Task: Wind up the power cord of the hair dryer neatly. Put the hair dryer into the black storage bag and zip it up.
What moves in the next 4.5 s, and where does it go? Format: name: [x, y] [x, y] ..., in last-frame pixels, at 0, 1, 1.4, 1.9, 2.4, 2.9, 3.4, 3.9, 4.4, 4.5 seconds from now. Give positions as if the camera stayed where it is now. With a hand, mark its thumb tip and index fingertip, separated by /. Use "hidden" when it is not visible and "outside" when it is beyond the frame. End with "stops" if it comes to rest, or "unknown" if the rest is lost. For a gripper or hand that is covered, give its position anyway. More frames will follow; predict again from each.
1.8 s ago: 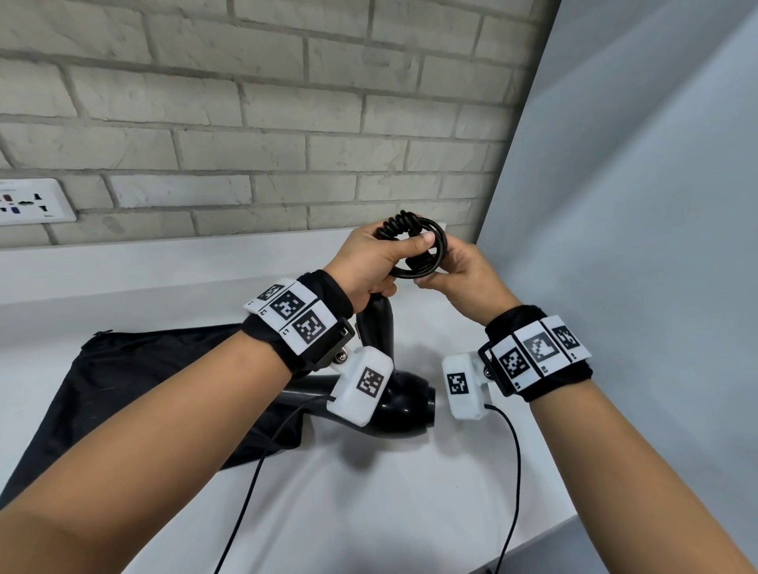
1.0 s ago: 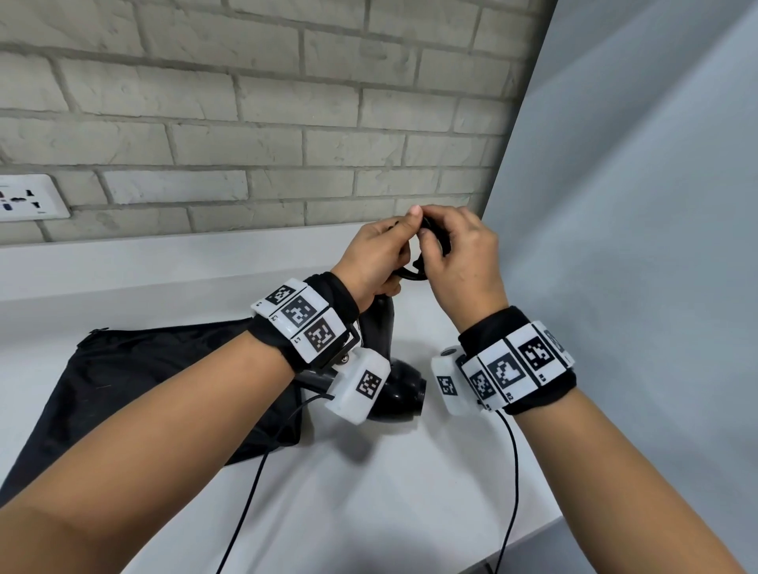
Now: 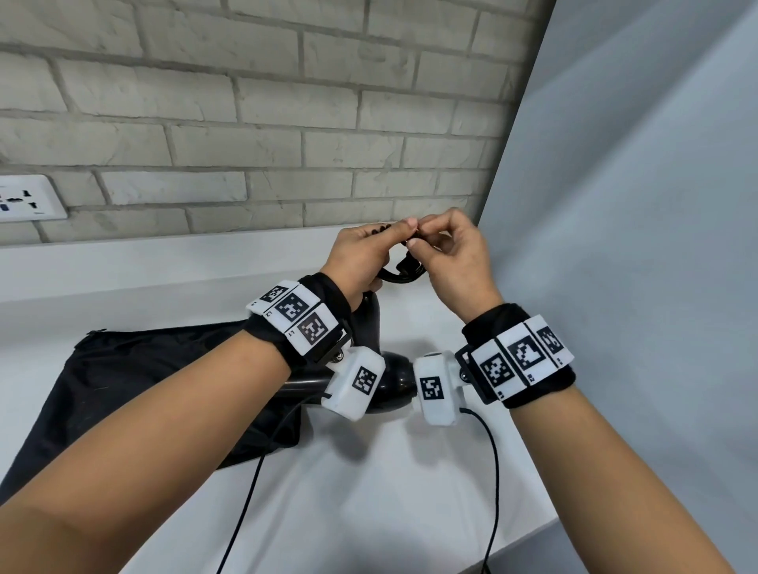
black hair dryer with coiled cord: [372, 362] [387, 332] [406, 316] [490, 311] [471, 351] [463, 359] [455, 354] [468, 358] stops
black zippered storage bag: [146, 395] [146, 395] [146, 395] [146, 395] [146, 395] [146, 395] [146, 395] [146, 395] [133, 416] [134, 417]
left hand: [413, 217]/[404, 241] [338, 184]/[340, 195] [324, 179]/[335, 193] [352, 260]/[360, 262] [355, 362]/[353, 372] [349, 388]/[347, 393] [342, 396]/[344, 399] [218, 389]/[217, 383] [112, 354]/[123, 328] [121, 365]/[124, 330]
right hand: [409, 241]/[418, 232] [400, 340]/[440, 328] [389, 339]/[408, 342] [483, 329]/[509, 318] [481, 366]/[514, 350] [472, 375]/[503, 359] [462, 375]/[493, 351] [280, 385]/[286, 360] [259, 432]/[250, 385] [262, 441]/[251, 397]

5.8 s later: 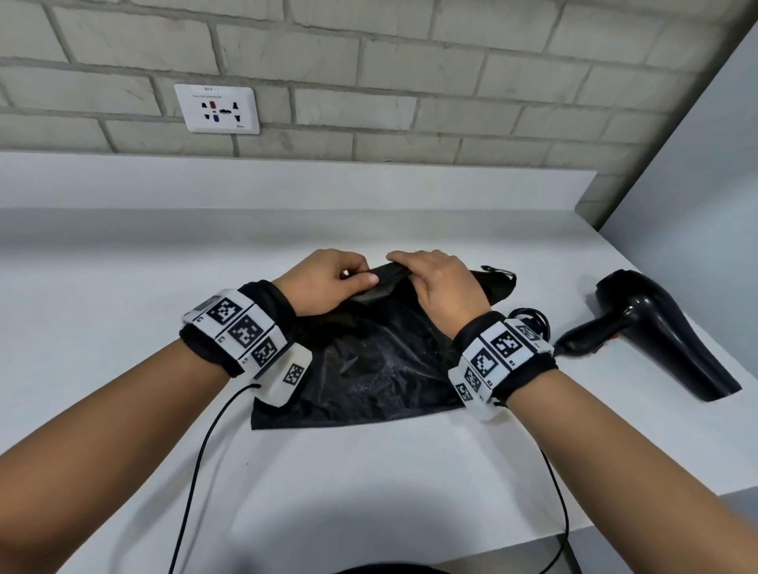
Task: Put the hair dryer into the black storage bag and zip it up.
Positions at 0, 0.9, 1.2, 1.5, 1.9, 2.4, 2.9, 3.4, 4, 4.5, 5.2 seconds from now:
black zippered storage bag: [373, 349] [375, 270] [376, 260] [391, 275] [397, 286] [422, 281] [397, 278] [411, 315] [400, 323] [408, 313] [412, 312]
left hand: [375, 273]/[365, 291] [312, 166]/[321, 175] [323, 168]/[335, 178] [386, 188]/[397, 202] [367, 245]/[385, 258] [331, 285]/[369, 256] [335, 265]/[311, 251] [308, 308]/[391, 295] [326, 351]/[344, 293] [352, 311]/[357, 266] [347, 313]/[359, 262]
right hand: [411, 271]/[387, 255] [410, 303]/[412, 308] [422, 300]/[419, 306] [395, 313]/[415, 261] [484, 273]/[482, 251] [464, 274]/[474, 235] [475, 268]/[456, 251] [500, 289]/[464, 261] [480, 323]/[463, 300] [528, 330]/[609, 302] [550, 347]/[627, 322]

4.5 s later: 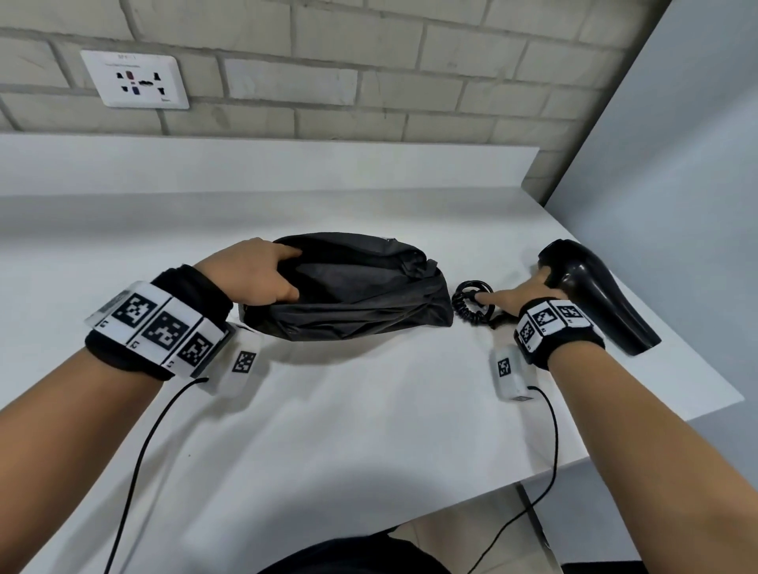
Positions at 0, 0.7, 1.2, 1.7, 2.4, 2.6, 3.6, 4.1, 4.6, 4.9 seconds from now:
black hair dryer with coiled cord: [578, 282] [577, 281] [567, 274] [487, 138] [362, 215] [390, 201] [343, 212] [339, 215] [339, 224] hidden
black zippered storage bag: [347, 288] [350, 288] [351, 291] [358, 295] [354, 322] [340, 299] [366, 268] [364, 257] [361, 259] [368, 261]
left hand: [295, 291]/[300, 245] [290, 294]/[303, 241] [282, 293]/[304, 245] [297, 288]/[319, 247] [293, 298]/[330, 264] [276, 294]/[310, 250] [301, 212]/[349, 184] [297, 206]/[345, 176] [321, 258]/[342, 159] [335, 228]/[347, 178]
right hand: [476, 301]/[548, 270] [496, 316]/[564, 288] [501, 316]/[520, 319] [425, 234]/[475, 192] [378, 314]/[386, 246] [405, 298]/[408, 238] [432, 324]/[385, 269] [398, 295]/[379, 265] [392, 296]/[375, 266] [427, 263]/[415, 242]

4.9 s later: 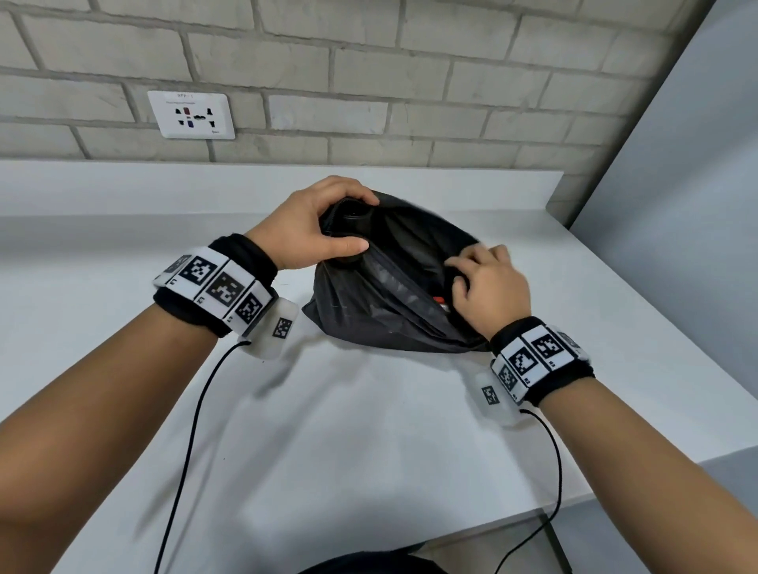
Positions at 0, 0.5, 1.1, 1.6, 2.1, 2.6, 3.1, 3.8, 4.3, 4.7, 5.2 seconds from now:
black zippered storage bag: [397, 279] [412, 268] [416, 265] [411, 263] [407, 262] [415, 262] [409, 260] [396, 269] [408, 269] [406, 276] [409, 265]
left hand: [369, 248]/[381, 203] [354, 227]/[366, 197] [362, 231]/[378, 200] [360, 229]/[359, 194] [349, 258]/[349, 211] [335, 245]/[348, 206] [350, 227]/[354, 204] [309, 212]/[331, 191] [293, 203]/[333, 221] [364, 314]/[365, 264] [367, 278]/[362, 249]
right hand: [453, 283]/[441, 262] [529, 248]/[507, 229] [568, 186]/[560, 185] [365, 215]/[357, 205] [325, 258]/[317, 248] [318, 225]/[327, 228] [337, 192]/[334, 198] [494, 186]/[500, 184] [499, 245]/[535, 223] [469, 279]/[473, 265] [497, 233]/[492, 231]

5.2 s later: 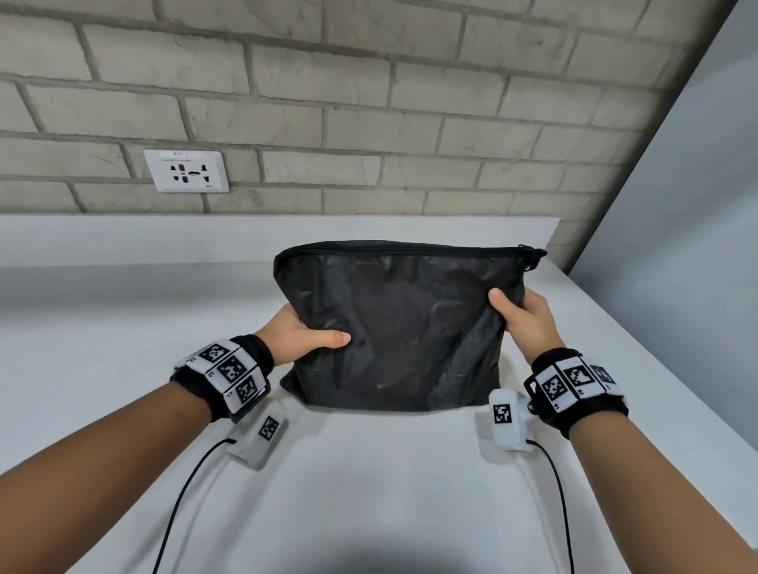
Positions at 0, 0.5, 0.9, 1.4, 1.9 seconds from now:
black zippered storage bag: [397, 327] [391, 285] [376, 287] [368, 289] [366, 284]
left hand: [352, 343]/[347, 312] [348, 258]/[348, 255] [345, 254]/[342, 270] [334, 256]/[330, 271] [320, 248]/[293, 247]
right hand: [489, 293]/[484, 291] [466, 268]/[463, 237] [448, 264]/[435, 242] [430, 268]/[419, 253] [429, 266]/[423, 252]

